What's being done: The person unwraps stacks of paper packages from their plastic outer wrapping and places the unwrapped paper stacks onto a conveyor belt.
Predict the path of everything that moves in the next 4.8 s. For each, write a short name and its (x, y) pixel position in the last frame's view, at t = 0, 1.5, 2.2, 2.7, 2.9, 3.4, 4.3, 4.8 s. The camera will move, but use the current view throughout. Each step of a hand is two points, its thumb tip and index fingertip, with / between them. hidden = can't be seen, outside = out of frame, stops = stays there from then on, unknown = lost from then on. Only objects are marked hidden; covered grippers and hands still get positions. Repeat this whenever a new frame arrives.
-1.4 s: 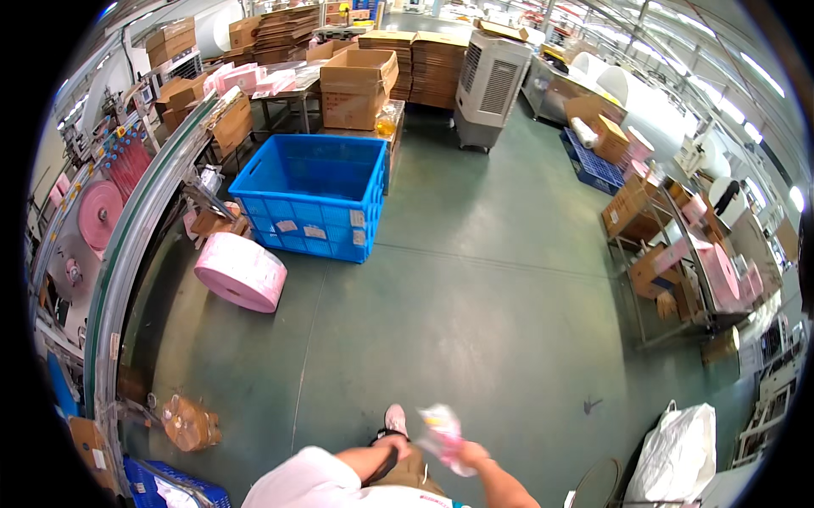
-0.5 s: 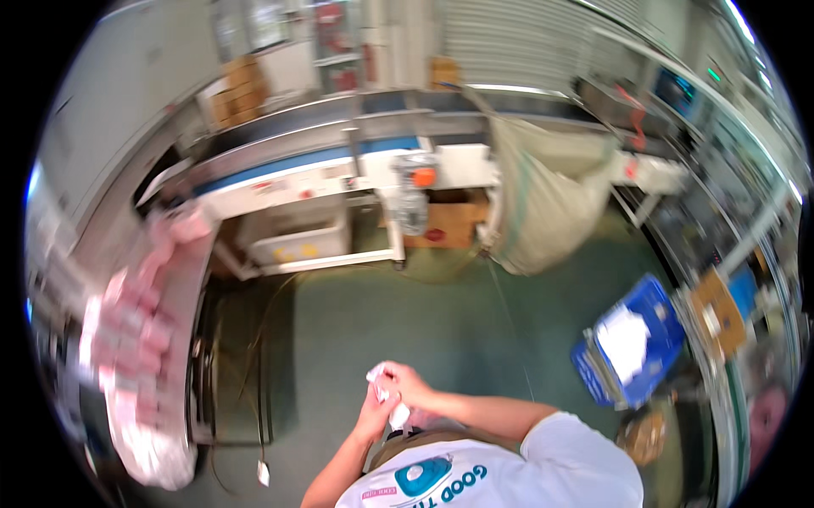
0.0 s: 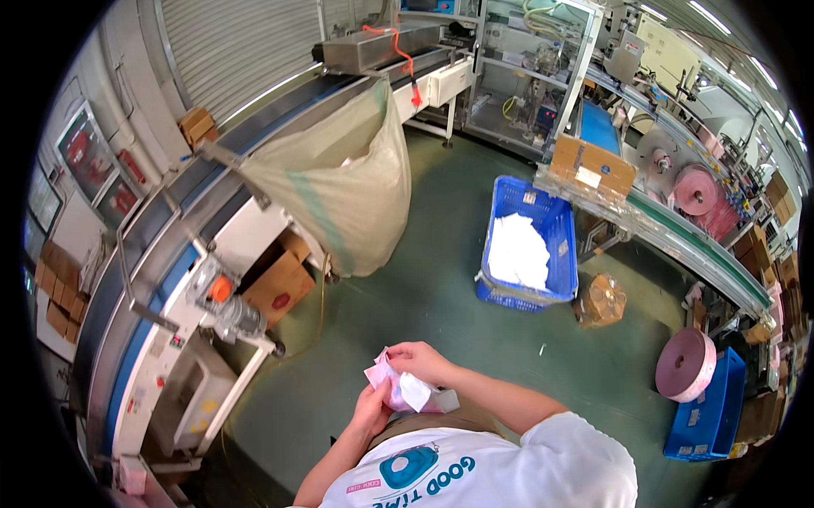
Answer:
small pink wrapper: (385, 380) (349, 179) hidden hidden hidden hidden hidden hidden
crumpled white pad: (417, 392) hidden (489, 125) hidden hidden hidden hidden hidden
left hand: (386, 378)/(393, 372) (343, 179)/(342, 185) (414, 339)/(413, 351) (407, 376)/(404, 382) (395, 434)/(395, 437) (409, 504)/(424, 503) outside outside
right hand: (392, 359)/(387, 356) (440, 29)/(433, 26) (503, 121)/(500, 117) (434, 269)/(432, 269) (365, 335)/(365, 336) (292, 351)/(292, 346) outside outside

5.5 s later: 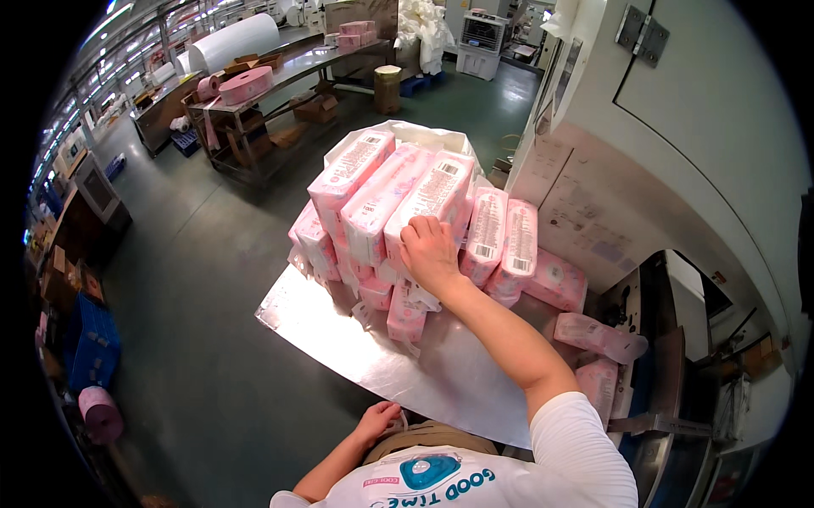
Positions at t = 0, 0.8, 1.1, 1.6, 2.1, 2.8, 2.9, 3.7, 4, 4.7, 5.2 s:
pink plastic package wrapper: (430, 203) (473, 423) (482, 418) (497, 399) (499, 396) (527, 407) (524, 407) (386, 353) stops
white paper stack: hidden hidden hidden (510, 406) (534, 421) hidden hidden (528, 401) (524, 403) (521, 397) (523, 383)
clear plastic scrap: hidden hidden hidden (507, 441) (518, 476) hidden hidden (451, 414) hidden hidden hidden
left hand: (397, 403)/(401, 406) (477, 394)/(495, 388) (491, 393)/(502, 390) (502, 376)/(507, 376) (506, 443)/(513, 437) (457, 397)/(451, 399) (468, 405)/(465, 410) (437, 403)/(439, 390) (493, 394)/(483, 389) (476, 412)/(468, 369) (489, 396)/(484, 353)
right hand: (407, 248)/(409, 238) (511, 407)/(515, 379) (505, 406)/(514, 396) (521, 458)/(522, 460) (541, 469)/(533, 475) (471, 409)/(470, 404) (467, 410)/(467, 405) (521, 406)/(534, 389) (557, 410)/(578, 408) (530, 438)/(561, 417) (527, 415)/(548, 395)

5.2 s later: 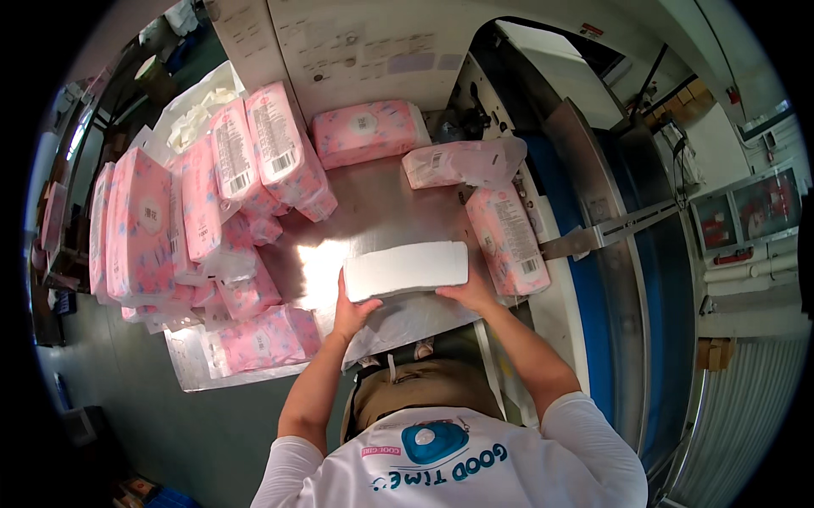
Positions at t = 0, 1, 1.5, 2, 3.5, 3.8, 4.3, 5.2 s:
white paper stack: (406, 269) (661, 304) (646, 335) (580, 226) stops
left hand: (384, 304)/(347, 264) (662, 280)/(632, 261) (635, 360)/(616, 329) (511, 503)/(503, 479) outside outside outside outside
right hand: (439, 295)/(450, 256) (684, 313)/(676, 308) (664, 324)/(670, 313) (653, 489)/(663, 475) outside outside unknown

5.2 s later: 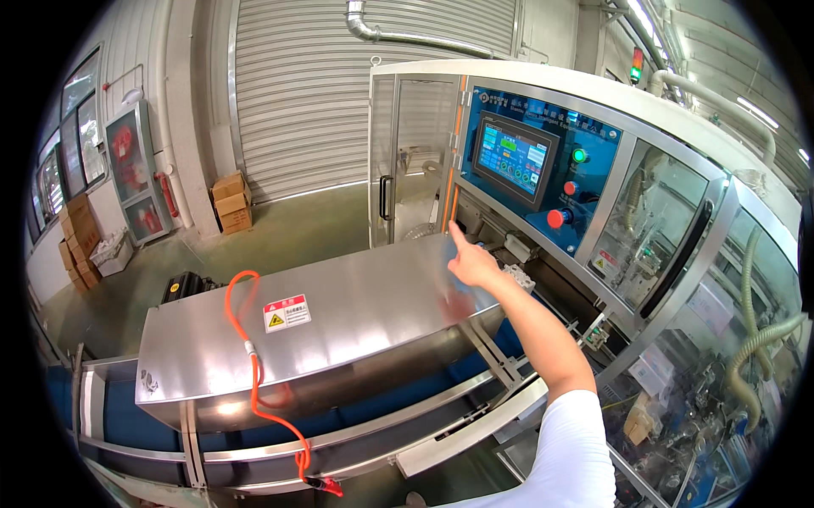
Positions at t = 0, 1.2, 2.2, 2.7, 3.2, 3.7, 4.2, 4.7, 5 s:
left hand: (332, 414)/(332, 408) (374, 400)/(372, 398) outside unknown
right hand: (453, 266)/(454, 223) (511, 210)/(521, 179) (215, 498)/(200, 478) unknown

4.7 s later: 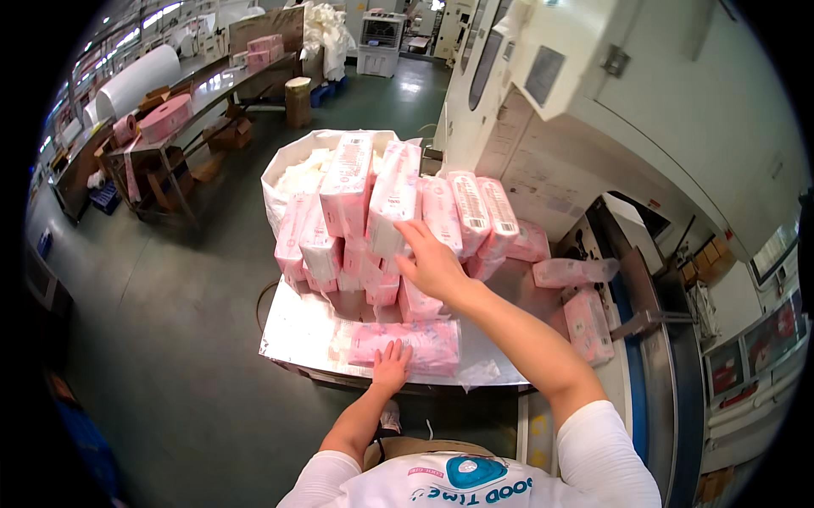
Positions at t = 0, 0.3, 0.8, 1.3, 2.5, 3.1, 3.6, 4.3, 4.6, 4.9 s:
pink plastic package wrapper: (401, 345) (342, 338) (333, 321) stops
pink plastic package wrapper: (394, 197) (393, 190) (524, 323) (530, 346) (527, 322) (522, 333) (555, 336) (536, 341) (518, 343) (398, 344)
white paper stack: hidden hidden hidden hidden (536, 336) hidden hidden (572, 339) (563, 337) (536, 341)
loose white paper sheet: hidden hidden hidden hidden (564, 318) (616, 363) (589, 373) hidden hidden hidden
left hand: (407, 372)/(407, 349) (346, 358)/(341, 337) (466, 297)/(468, 273) (506, 332)/(507, 333) (524, 366)/(536, 360) (548, 365)/(554, 363) (536, 348)/(539, 334) (483, 361)/(485, 364) (464, 357)/(459, 366) (335, 344)/(331, 343)
right hand: (400, 262)/(399, 232) (389, 238)/(392, 228) (538, 270)/(540, 278) (553, 349)/(552, 353) (581, 323)/(584, 317) (632, 371)/(629, 365) (602, 376)/(595, 370) (499, 365)/(498, 365) (507, 362)/(506, 361) (507, 360)/(505, 360)

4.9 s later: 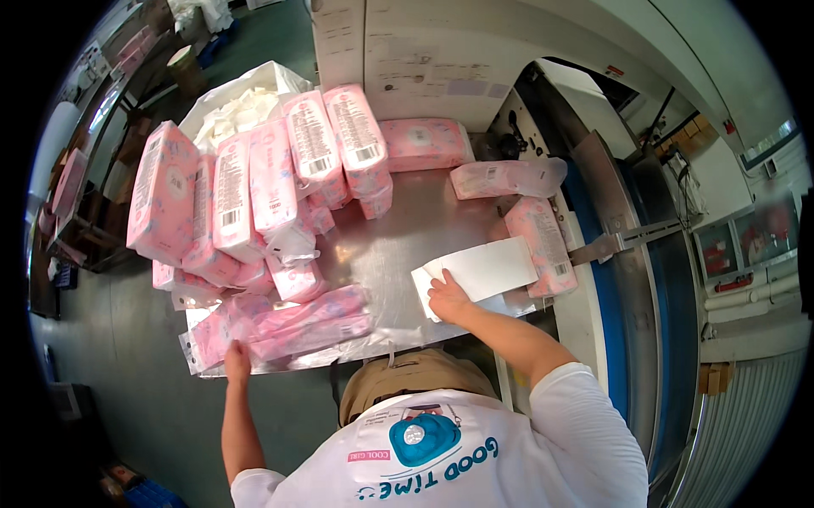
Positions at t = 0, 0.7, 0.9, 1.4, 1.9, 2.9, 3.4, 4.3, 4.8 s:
white paper stack: (476, 276) (473, 277) (449, 278) (441, 285) (451, 274) (689, 377) (651, 427) hidden hidden
left hand: (251, 340)/(248, 340) (427, 291)/(414, 292) (410, 278)/(399, 279) (407, 273)/(391, 275) (417, 286)/(403, 268) (697, 347)/(699, 324) (662, 419)/(667, 410) (481, 320)/(476, 316) (347, 330)/(327, 310)
right hand: (441, 307)/(440, 306) (507, 273)/(528, 257) (501, 275)/(513, 265) (481, 291)/(485, 299) (487, 303)/(500, 282) (686, 405)/(681, 414) (641, 451)/(627, 466) (658, 355)/(662, 338) (314, 255)/(305, 233)

